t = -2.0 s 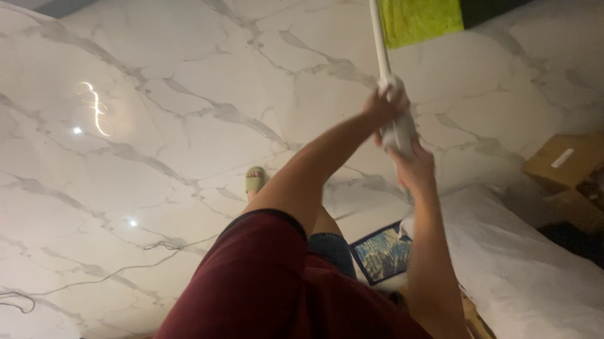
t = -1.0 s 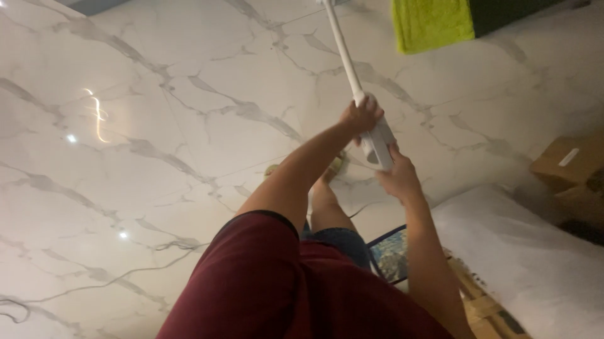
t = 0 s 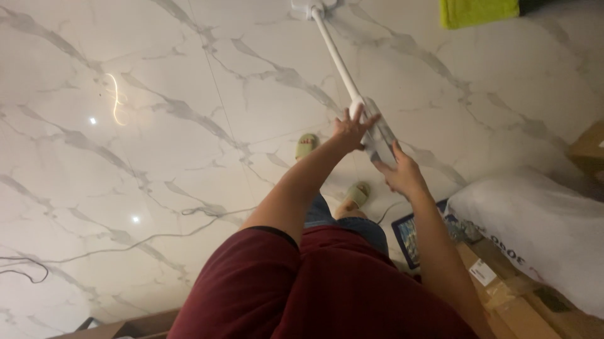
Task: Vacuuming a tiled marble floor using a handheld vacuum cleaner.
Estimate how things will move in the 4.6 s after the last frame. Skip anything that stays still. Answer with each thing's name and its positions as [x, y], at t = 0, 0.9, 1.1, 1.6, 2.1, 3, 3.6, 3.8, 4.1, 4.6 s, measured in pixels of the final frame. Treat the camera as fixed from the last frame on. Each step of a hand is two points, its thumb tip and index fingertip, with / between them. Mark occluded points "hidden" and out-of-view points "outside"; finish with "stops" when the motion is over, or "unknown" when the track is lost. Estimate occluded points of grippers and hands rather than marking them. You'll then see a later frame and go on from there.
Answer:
white stick vacuum cleaner: [366, 121] [470, 249] [468, 243] [471, 261] [407, 165] [381, 201] [214, 123] [248, 136] [296, 174] [201, 117]
left hand: [364, 154]/[382, 115] [456, 270]/[492, 255] [453, 266]/[488, 246] [466, 290]/[491, 260] [407, 192]/[416, 148] [393, 229]/[396, 189] [240, 130]/[228, 109] [269, 146]/[266, 124] [315, 205]/[311, 164] [239, 146]/[219, 102]
right hand: [376, 168]/[397, 142] [490, 297]/[499, 284] [485, 292]/[490, 281] [524, 331]/[530, 301] [429, 209]/[440, 179] [428, 244]/[421, 206] [242, 150]/[242, 121] [280, 165]/[277, 136] [337, 202]/[349, 172] [226, 141]/[233, 105]

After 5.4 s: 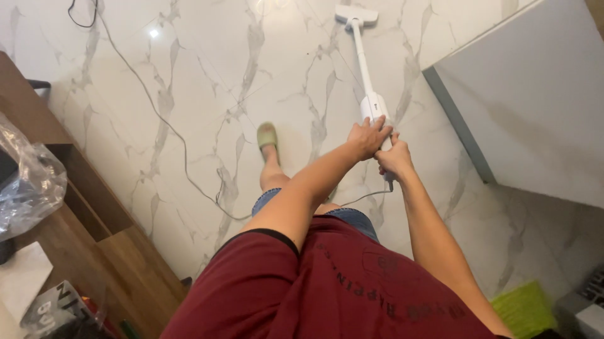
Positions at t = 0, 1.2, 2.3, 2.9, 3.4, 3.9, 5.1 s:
white stick vacuum cleaner: [374, 113] [279, 23] outside outside outside outside outside
left hand: [380, 146]/[391, 125] [296, 65]/[305, 38] outside outside outside outside outside
right hand: [377, 154]/[399, 131] [291, 61]/[305, 31] outside outside outside outside outside

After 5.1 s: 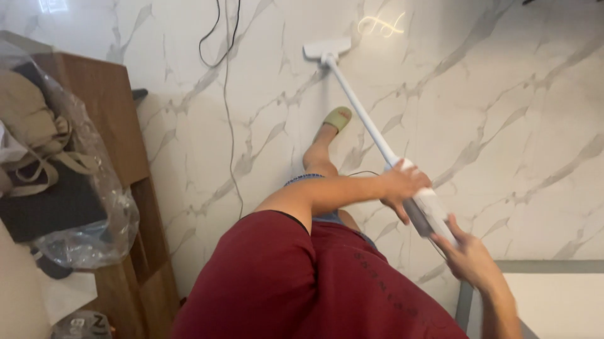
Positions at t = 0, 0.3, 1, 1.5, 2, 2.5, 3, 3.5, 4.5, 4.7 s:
white stick vacuum cleaner: [412, 185] [414, 231] [294, 40] [295, 78] [331, 159] [236, 57] [300, 142] [299, 141] [293, 124] [257, 69]
left hand: [403, 223]/[428, 187] [404, 256]/[437, 229] [295, 49]/[309, 23] [293, 104]/[311, 68] [326, 184]/[343, 144] [244, 88]/[253, 43] [296, 163]/[317, 125] [294, 156]/[316, 129] [299, 133]/[317, 113] [269, 76]/[280, 57]
right hand: [434, 234]/[452, 217] [446, 289]/[463, 264] [292, 65]/[316, 42] [301, 115]/[326, 95] [353, 204]/[379, 177] [243, 88]/[260, 62] [313, 177]/[333, 156] [310, 178]/[327, 155] [300, 161]/[325, 142] [259, 101]/[282, 83]

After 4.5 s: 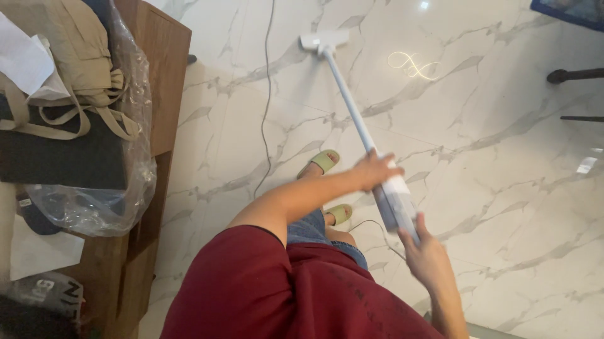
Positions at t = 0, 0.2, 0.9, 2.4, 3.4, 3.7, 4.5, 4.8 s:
white stick vacuum cleaner: [386, 179] [365, 111] [374, 269] [383, 335] [428, 99] [439, 175] outside outside
left hand: [377, 182]/[403, 172] [362, 114]/[380, 101] [358, 273]/[379, 250] [361, 334]/[399, 336] [393, 119]/[433, 93] [407, 202]/[455, 178] [516, 7]/outside outside
right hand: [403, 229]/[423, 215] [373, 153]/[394, 140] [396, 331]/[414, 300] outside [423, 146]/[446, 135] [430, 230]/[457, 228] outside outside

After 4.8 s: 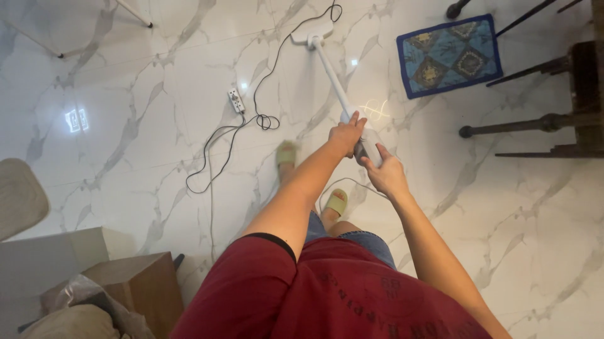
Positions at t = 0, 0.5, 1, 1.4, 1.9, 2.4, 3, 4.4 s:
white stick vacuum cleaner: [359, 132] [324, 54] [340, 53] [353, 86] [347, 16] [353, 161] [359, 151] outside
left hand: [347, 155]/[363, 118] [314, 80]/[333, 46] [334, 97]/[354, 55] [341, 125]/[371, 92] [333, 52]/[359, 15] [331, 189]/[364, 164] [333, 170]/[373, 166] [385, 23]/[425, 16]
right hand: [362, 159]/[379, 144] [323, 72]/[342, 63] [343, 77]/[364, 72] [355, 115]/[377, 113] [340, 30]/[361, 28] [349, 204]/[370, 197] [347, 188]/[370, 187] [400, 4]/[420, 14]

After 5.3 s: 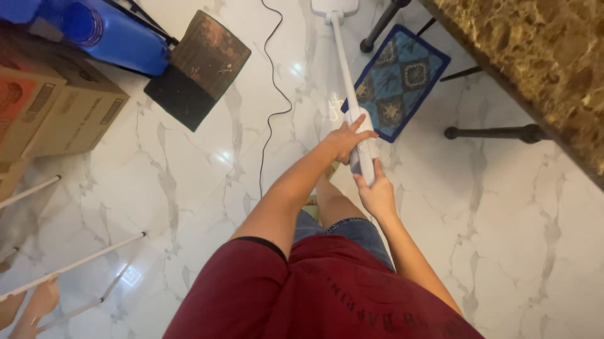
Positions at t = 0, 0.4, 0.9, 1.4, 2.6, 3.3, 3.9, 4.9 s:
white stick vacuum cleaner: [359, 130] [399, 161] [321, 43] [323, 62] [304, 45] [381, 257] [361, 236] [334, 237]
left hand: [345, 165]/[378, 138] [394, 201]/[418, 160] [316, 83]/[341, 43] [318, 104]/[344, 62] [302, 87]/[321, 39] [366, 276]/[401, 269] [337, 257]/[382, 252] [303, 250]/[347, 262]
right hand: [356, 180]/[378, 163] [425, 208]/[438, 187] [328, 73]/[344, 61] [331, 94]/[351, 86] [310, 73]/[327, 60] [411, 321]/[403, 310] [359, 268]/[377, 257] [315, 308]/[322, 308]

